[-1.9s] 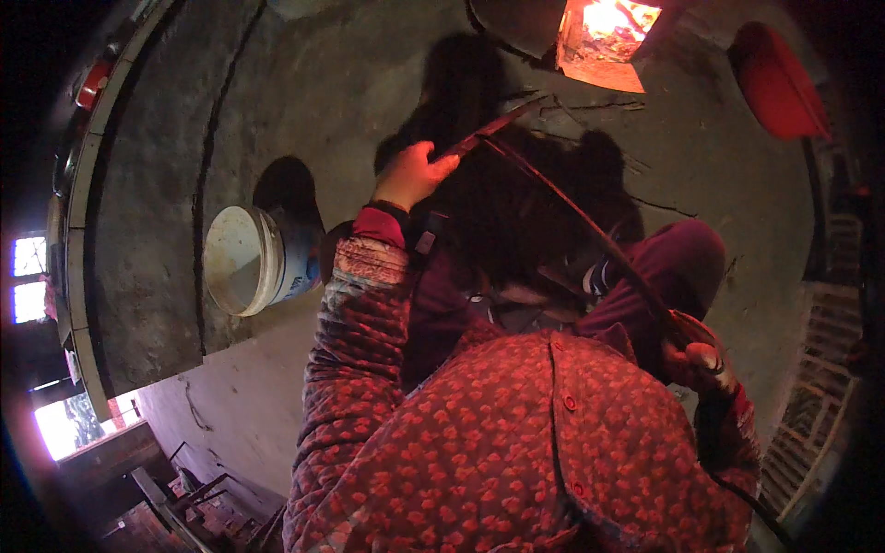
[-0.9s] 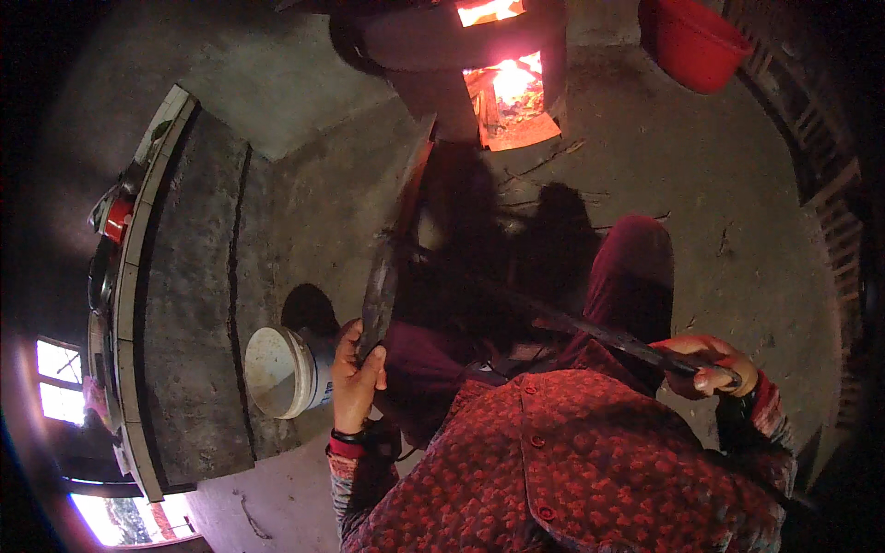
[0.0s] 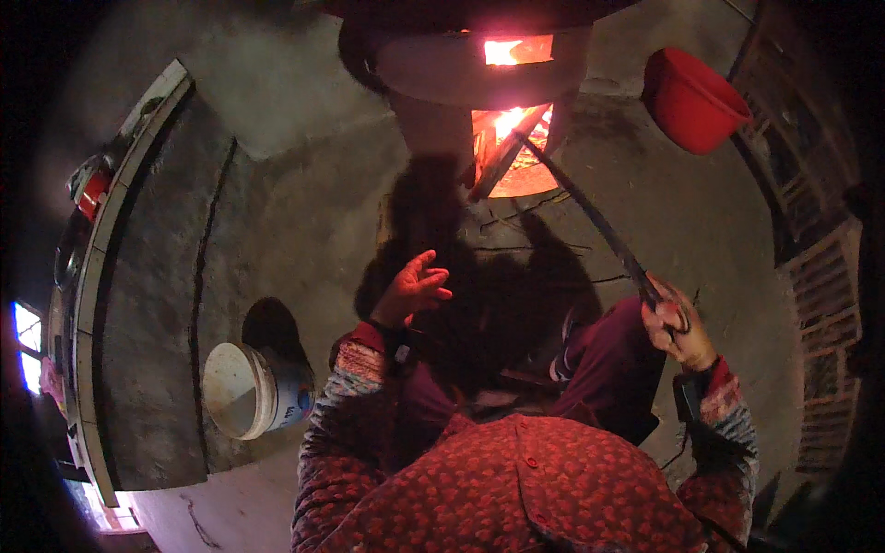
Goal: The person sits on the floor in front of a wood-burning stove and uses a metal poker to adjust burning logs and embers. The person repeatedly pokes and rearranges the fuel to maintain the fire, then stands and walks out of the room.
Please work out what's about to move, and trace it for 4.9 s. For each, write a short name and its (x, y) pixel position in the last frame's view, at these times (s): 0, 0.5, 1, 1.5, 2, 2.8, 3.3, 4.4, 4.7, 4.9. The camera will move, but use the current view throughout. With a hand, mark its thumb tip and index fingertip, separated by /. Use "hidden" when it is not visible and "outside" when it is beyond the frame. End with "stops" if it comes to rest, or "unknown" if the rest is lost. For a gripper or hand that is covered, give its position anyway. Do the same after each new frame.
long metal fire tongs: (597, 221) (553, 157) (542, 149) (552, 153) (547, 152) (547, 160) (600, 192) (519, 357) (549, 353) (534, 324)
left hand: (443, 274)/(432, 254) (431, 272)/(423, 252) (433, 274)/(425, 252) (431, 274)/(424, 251) (432, 276)/(425, 251) (436, 270)/(427, 249) (409, 259)/(400, 241) (412, 255)/(404, 237) (404, 257)/(396, 241) (405, 263)/(394, 247)
right hand: (665, 304)/(647, 280) (583, 185)/(572, 184) (562, 158)/(559, 163) (590, 172)/(586, 180) (582, 174)/(572, 181) (586, 176)/(573, 181) (678, 221)/(654, 223) (556, 383)/(543, 364) (593, 377)/(579, 356) (624, 376)/(611, 350)

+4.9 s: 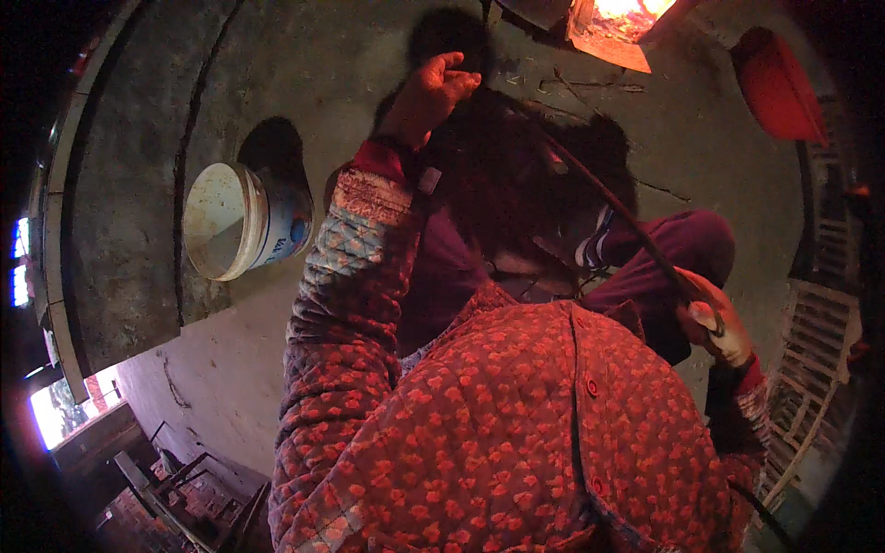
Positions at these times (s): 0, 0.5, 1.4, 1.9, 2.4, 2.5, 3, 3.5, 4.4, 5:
long metal fire tongs: (608, 200) (636, 220) (663, 232) (717, 223) (695, 81) (685, 58) (669, 36) (696, 65) (654, 16) (669, 16)
straight wooden stick: hidden (535, 80) (599, 91) (671, 77) (652, 17) (650, 10) hidden hidden hidden hidden
left hand: (476, 77)/(460, 59) (515, 103)/(508, 134) (568, 158)/(566, 172) (582, 134)/(584, 144) (520, 108)/(525, 113) (519, 107)/(525, 111) (520, 112)/(527, 113) (525, 109)/(530, 110) (499, 110)/(502, 109) (507, 113)/(507, 113)
right hand: (691, 304)/(677, 267) (706, 363)/(689, 314) (719, 390)/(696, 342) (727, 375)/(727, 321) (711, 163)/(712, 130) (704, 135)/(712, 103) (685, 90)/(701, 77) (727, 118)/(707, 120) (674, 11)/(654, 11) (678, 22)/(667, 25)

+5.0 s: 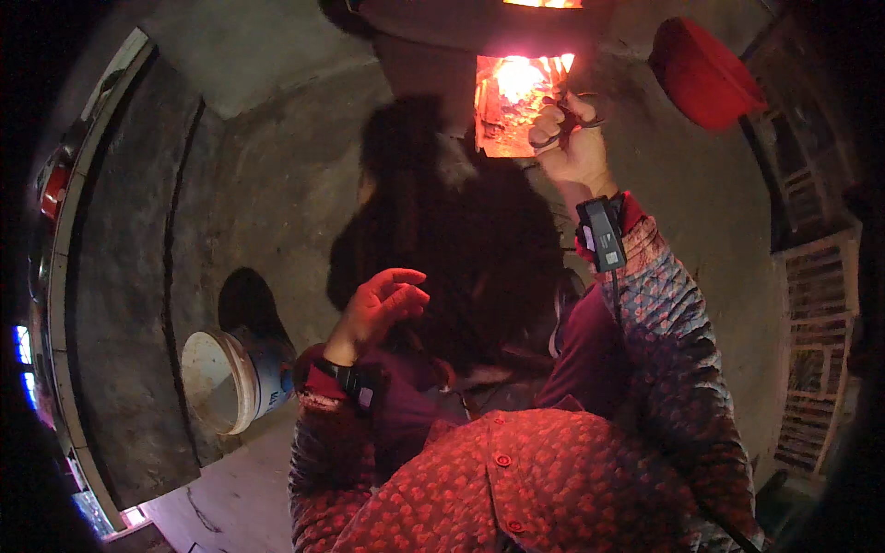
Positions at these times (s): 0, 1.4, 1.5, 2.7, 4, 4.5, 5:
long metal fire tongs: (560, 94) (593, 123) (596, 127) (564, 143) (518, 315) (508, 345) (512, 344)
left hand: (413, 289)/(420, 278) (428, 281)/(435, 270) (428, 282)/(436, 271) (437, 275)/(443, 266) (270, 287)/(272, 272) (292, 265)/(297, 244) (317, 251)/(322, 233)
right hand: (572, 97)/(562, 105) (636, 145)/(593, 151) (640, 150)/(596, 157) (609, 167)/(573, 176) (561, 314)/(554, 331) (546, 394)/(558, 347) (563, 380)/(564, 354)

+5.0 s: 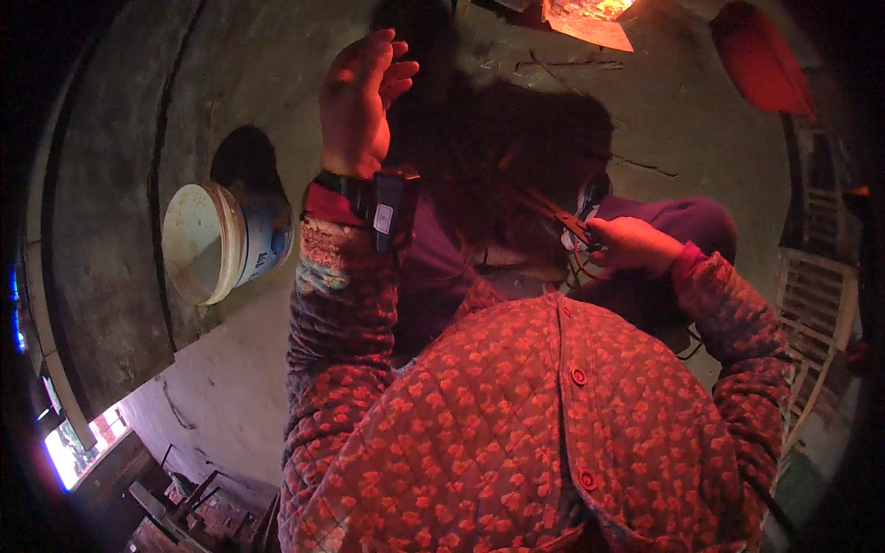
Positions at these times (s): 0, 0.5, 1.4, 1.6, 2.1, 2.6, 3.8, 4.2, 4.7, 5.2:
long metal fire tongs: (546, 210) (594, 209) (676, 96) (668, 87) (670, 80) (656, 60) (747, 217) (718, 167) (690, 125) (679, 116)
curved wooden stick: hidden hidden outside outside outside outside (685, 34) (669, 17) outside outside
curved wooden stick: hidden hidden (590, 3) (596, 4) outside outside (722, 75) (678, 51) (674, 23) (637, 84)
left hand: (382, 45)/(387, 35) (391, 48)/(396, 38) (400, 60)/(402, 48) (399, 62)/(402, 51) (405, 62)/(408, 52) (410, 60)/(412, 49) (435, 52)/(436, 42) stops
right hand: (595, 258)/(597, 233) (661, 313)/(660, 260) (716, 219)/(709, 188) (704, 175)/(691, 153) (697, 155)/(688, 134) (683, 151)/(674, 129) (758, 339)/(740, 302) (739, 285)/(714, 249) (712, 239)/(686, 203) (709, 202)/(681, 173)

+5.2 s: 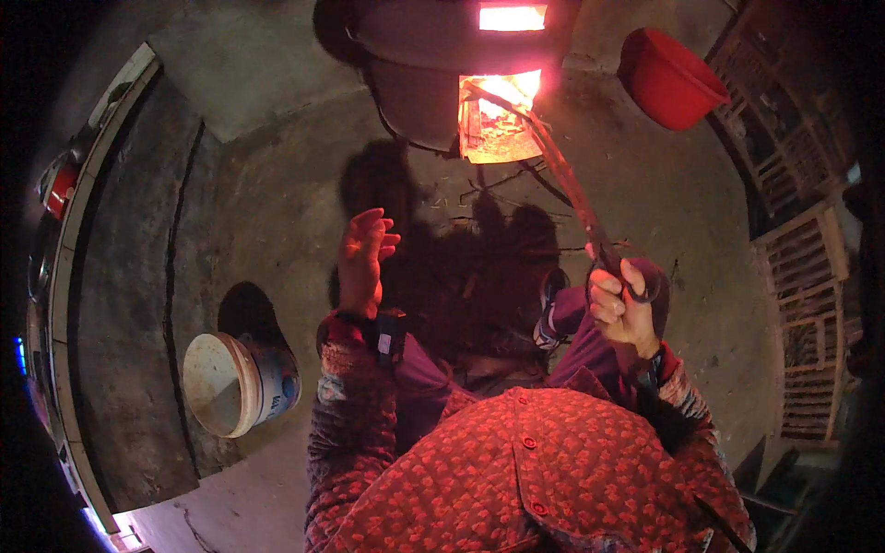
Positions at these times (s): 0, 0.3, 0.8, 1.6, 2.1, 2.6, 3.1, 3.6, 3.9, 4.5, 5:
long metal fire tongs: (578, 200) (553, 145) (532, 108) (616, 213) (592, 228) (576, 211) (612, 236) (657, 286) (658, 289) (604, 195) (551, 118)
curved wooden stick: (545, 182) (545, 182) (545, 182) (545, 182) (545, 182) (555, 175) (575, 167) (619, 193) (610, 178) (537, 109) hidden
left hand: (378, 222)/(379, 211) (377, 223)/(380, 211) (374, 229)/(375, 217) (397, 218)/(399, 208) (401, 218)/(403, 209) (404, 218)/(405, 208) (404, 218)/(405, 208) (412, 213)/(413, 205) (412, 213)/(412, 204) (399, 217)/(400, 209) (375, 236)/(376, 225)
right hand: (626, 258)/(595, 247) (598, 188)/(568, 179) (565, 128)/(544, 133) (688, 275)/(640, 265) (643, 253)/(603, 256) (613, 237)/(587, 243) (644, 275)/(623, 274) (695, 370)/(670, 350) (704, 420)/(680, 387) (665, 267)/(628, 249) (597, 144)/(567, 145)

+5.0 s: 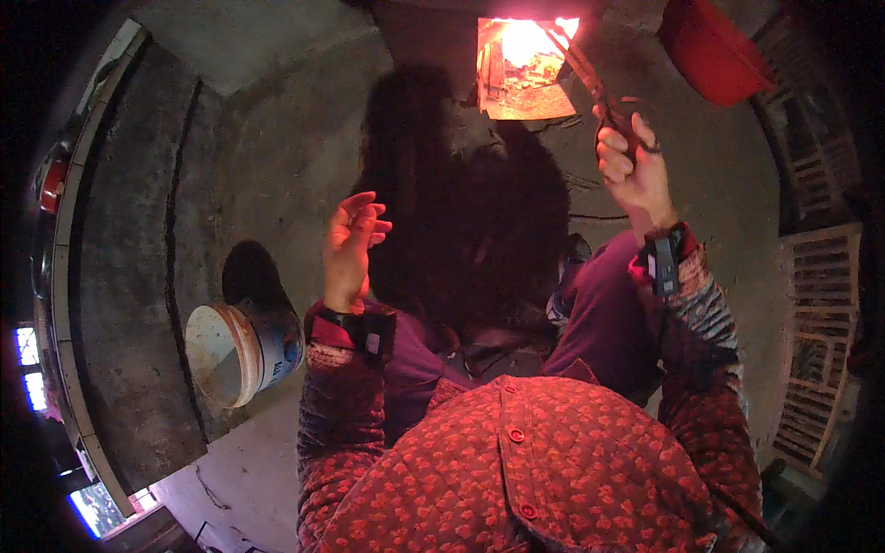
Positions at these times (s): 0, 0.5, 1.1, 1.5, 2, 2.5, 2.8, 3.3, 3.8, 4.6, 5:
long metal fire tongs: (588, 77) (628, 155) (581, 307) (573, 267) (559, 264) (601, 292) (634, 314) (679, 328) (655, 258) (589, 85) (599, 98)
long thin branch: hidden hidden hidden hidden hidden (523, 204) (555, 205) (618, 186) (577, 106) hidden hidden
left hand: (368, 209)/(371, 195) (369, 198)/(377, 180) (404, 178)/(407, 165) (401, 178)/(404, 164) (392, 183)/(395, 169) (401, 180)/(403, 168) (410, 176)/(413, 166) (431, 171)/(431, 161) (400, 181)/(404, 169) (360, 208)/(364, 195) (374, 201)/(378, 186)
right hand: (642, 118)/(604, 112) (708, 198)/(645, 188) (641, 312)/(604, 327) (624, 271)/(591, 289) (584, 279)/(581, 293) (659, 365)/(642, 348) (693, 433)/(679, 397) (694, 498)/(690, 452) (699, 407)/(677, 360) (642, 138)/(604, 123) (664, 139)/(618, 133)

